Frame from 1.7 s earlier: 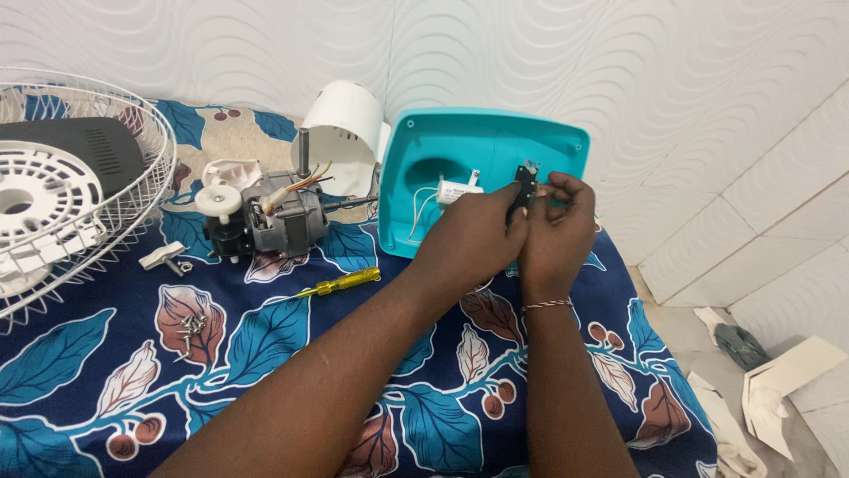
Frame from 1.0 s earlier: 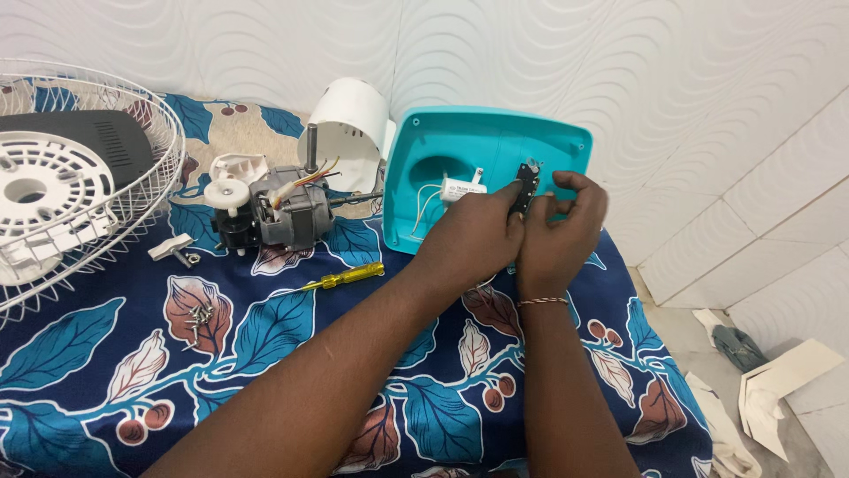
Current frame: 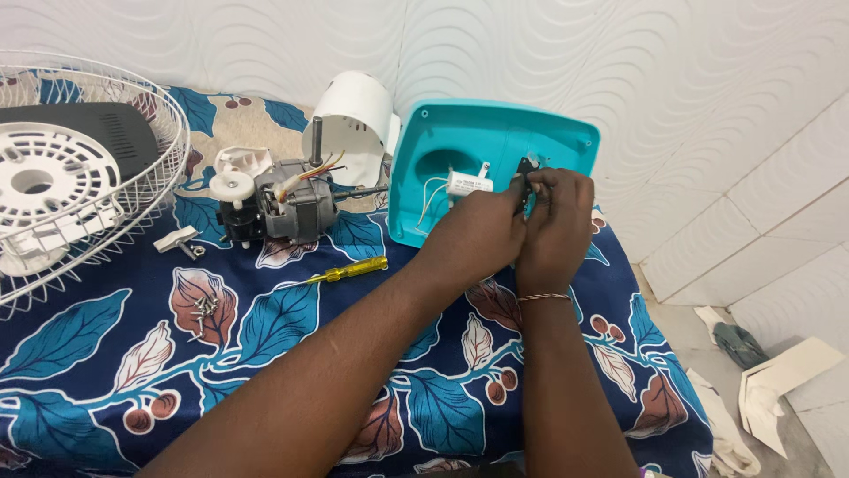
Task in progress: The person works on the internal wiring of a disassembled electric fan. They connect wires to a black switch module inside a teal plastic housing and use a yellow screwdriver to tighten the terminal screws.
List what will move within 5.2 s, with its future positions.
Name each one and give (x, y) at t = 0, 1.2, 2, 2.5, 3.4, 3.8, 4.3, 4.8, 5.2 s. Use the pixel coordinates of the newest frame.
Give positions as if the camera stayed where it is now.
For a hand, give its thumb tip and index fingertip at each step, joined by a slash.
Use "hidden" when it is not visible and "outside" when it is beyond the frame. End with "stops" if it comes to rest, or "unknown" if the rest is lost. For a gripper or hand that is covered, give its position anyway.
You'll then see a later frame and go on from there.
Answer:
black switch module: (524, 183) (537, 190) stops
left hand: (518, 215)/(522, 183) (527, 224)/(532, 182) (528, 228)/(530, 185) (529, 231)/(531, 187) (530, 224)/(527, 182) stops
right hand: (539, 184)/(534, 178) (553, 197)/(561, 188) (554, 189)/(566, 178) (556, 185)/(564, 179) (550, 183)/(554, 173) (554, 188)/(554, 177) (570, 191)/(572, 186) (553, 188)/(561, 181) (549, 186)/(558, 169)

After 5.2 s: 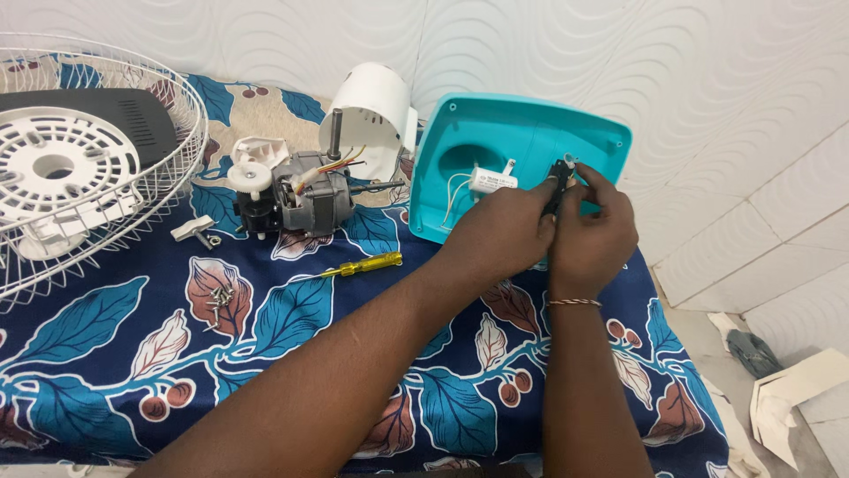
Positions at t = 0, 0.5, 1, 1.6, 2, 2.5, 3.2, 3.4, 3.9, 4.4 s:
left hand: (549, 220)/(556, 176) (543, 222)/(553, 176) (548, 220)/(556, 175) (545, 218)/(549, 179) (547, 216)/(554, 175) (545, 221)/(550, 191) (550, 191)/(555, 174) (547, 165)/(560, 156) (563, 166)/(566, 146) (563, 180)/(574, 150)
right hand: (572, 184)/(583, 167) (576, 175)/(578, 172) (577, 188)/(585, 181) (575, 190)/(587, 175) (574, 192)/(577, 174) (580, 193)/(580, 178) (594, 186)/(591, 176) (556, 191)/(565, 173) (559, 180)/(568, 172) (566, 184)/(578, 179)

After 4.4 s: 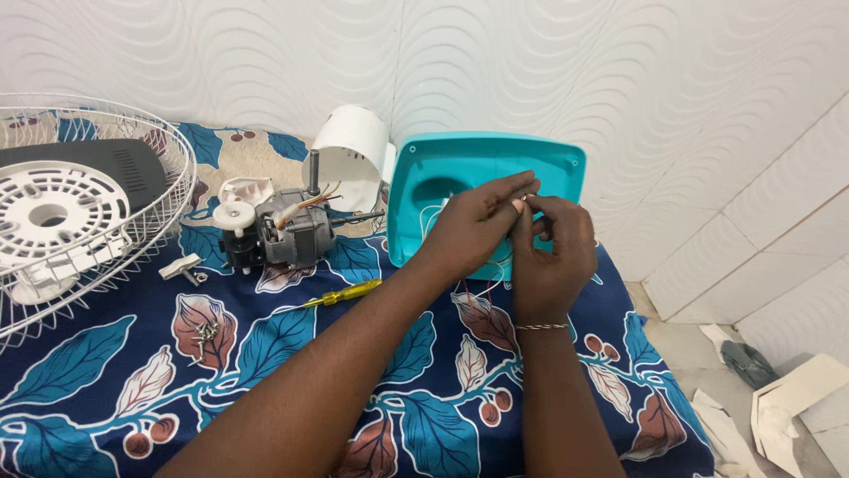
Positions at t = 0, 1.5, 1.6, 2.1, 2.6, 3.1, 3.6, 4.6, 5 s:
teal plastic fan housing: (484, 204) (480, 206) (481, 205) (479, 205) (476, 205) (467, 205) (460, 199) stops
left hand: (520, 203)/(530, 174) (528, 190)/(531, 177) (530, 192)/(532, 177) (521, 183)/(524, 178) (516, 184)/(518, 186) (524, 209)/(507, 210) (498, 205)/(492, 199) (509, 202)/(499, 216) (505, 202)/(494, 213)
right hand: (522, 207)/(531, 201) (550, 201)/(560, 200) (551, 201)/(561, 200) (547, 202)/(555, 201) (567, 208)/(573, 207) (562, 206)/(569, 205) (556, 205)/(560, 203) (497, 251)/(509, 261) (505, 251)/(516, 255)

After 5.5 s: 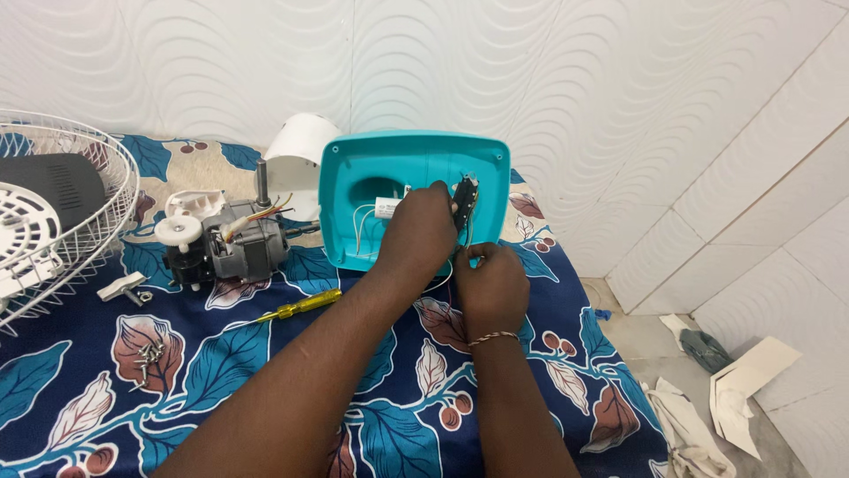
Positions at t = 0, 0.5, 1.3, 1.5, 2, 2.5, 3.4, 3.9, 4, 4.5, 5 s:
thin red and white wires: (442, 281) (444, 280) (435, 280) (424, 282) (421, 285) (436, 279) (431, 287) (436, 284) (436, 287) (423, 291) (423, 291)
left hand: (453, 208)/(443, 210) (448, 208)/(442, 207) (450, 197)/(444, 208) (449, 196)/(449, 204) (450, 210)/(442, 204) (446, 217)/(434, 217) (461, 226)/(443, 240) (457, 221)/(441, 230) (459, 217)/(441, 226) (462, 194)/(461, 182) (457, 200)/(451, 166)
right hand: (461, 252)/(471, 256) (459, 246)/(478, 240) (451, 242)/(464, 227) (443, 249)/(467, 229) (446, 244)/(461, 240) (451, 245)/(457, 233) (458, 246)/(462, 235) (459, 243)/(461, 236) (457, 243)/(461, 237) (454, 243)/(463, 237) (451, 239)/(462, 241)

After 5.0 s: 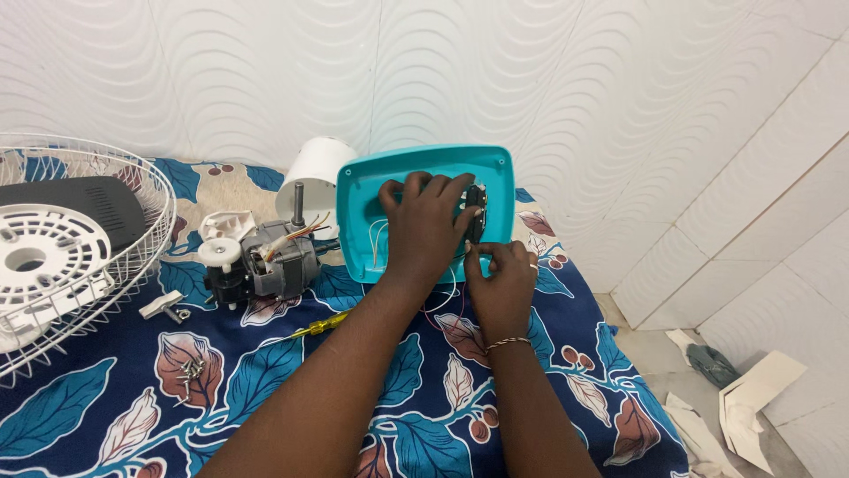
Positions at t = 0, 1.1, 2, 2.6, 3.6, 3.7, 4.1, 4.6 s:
left hand: (472, 214)/(466, 182) (486, 192)/(472, 181) (476, 188)/(478, 184) stops
right hand: (465, 251)/(476, 253) (465, 254)/(475, 254) (467, 251)/(473, 256) (465, 250)/(473, 257) (483, 217)/(490, 208) (483, 202)/(492, 193) (474, 197)/(485, 187) (475, 192)/(487, 187)

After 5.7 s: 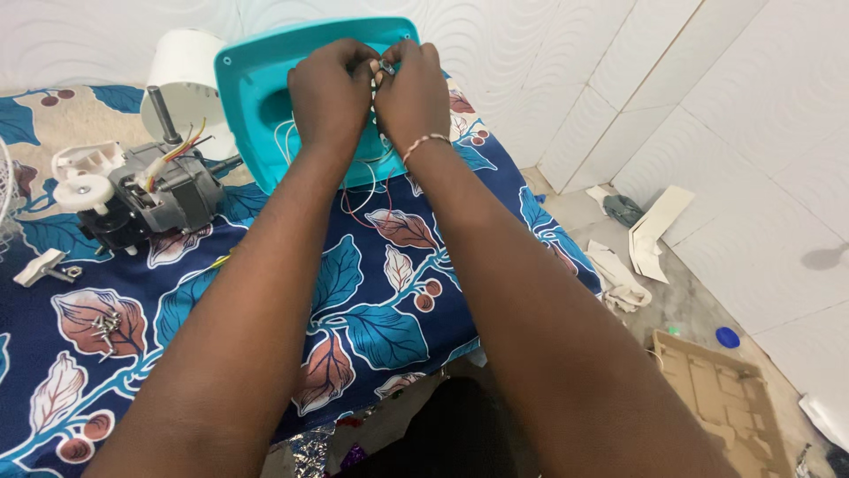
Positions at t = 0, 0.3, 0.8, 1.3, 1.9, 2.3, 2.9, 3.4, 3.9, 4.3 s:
teal plastic fan housing: (321, 104) (326, 104) (327, 104) (329, 108) (329, 107) (329, 109) (333, 113) (336, 112) (332, 112) (329, 110)
black switch module: (379, 90) (388, 86) (389, 88) (388, 90) (387, 85) (383, 86) (389, 99) (388, 106) (387, 103) (386, 92)
left hand: (371, 64)/(371, 59) (379, 63)/(377, 59) (378, 63)/(376, 56) (378, 66)/(375, 61) (376, 64)/(375, 61) (373, 66)/(373, 63) (376, 70)/(375, 61) (378, 76)/(381, 55) (390, 80)/(375, 60) (401, 99)/(367, 100)
right hand: (377, 67)/(391, 61) (379, 72)/(405, 66) (377, 67)/(397, 66) (377, 68)/(396, 66) (379, 69)/(392, 64) (375, 69)/(393, 71) (378, 100)/(408, 77) (379, 144)/(404, 135) (375, 152)/(400, 147) (378, 158)/(397, 150)

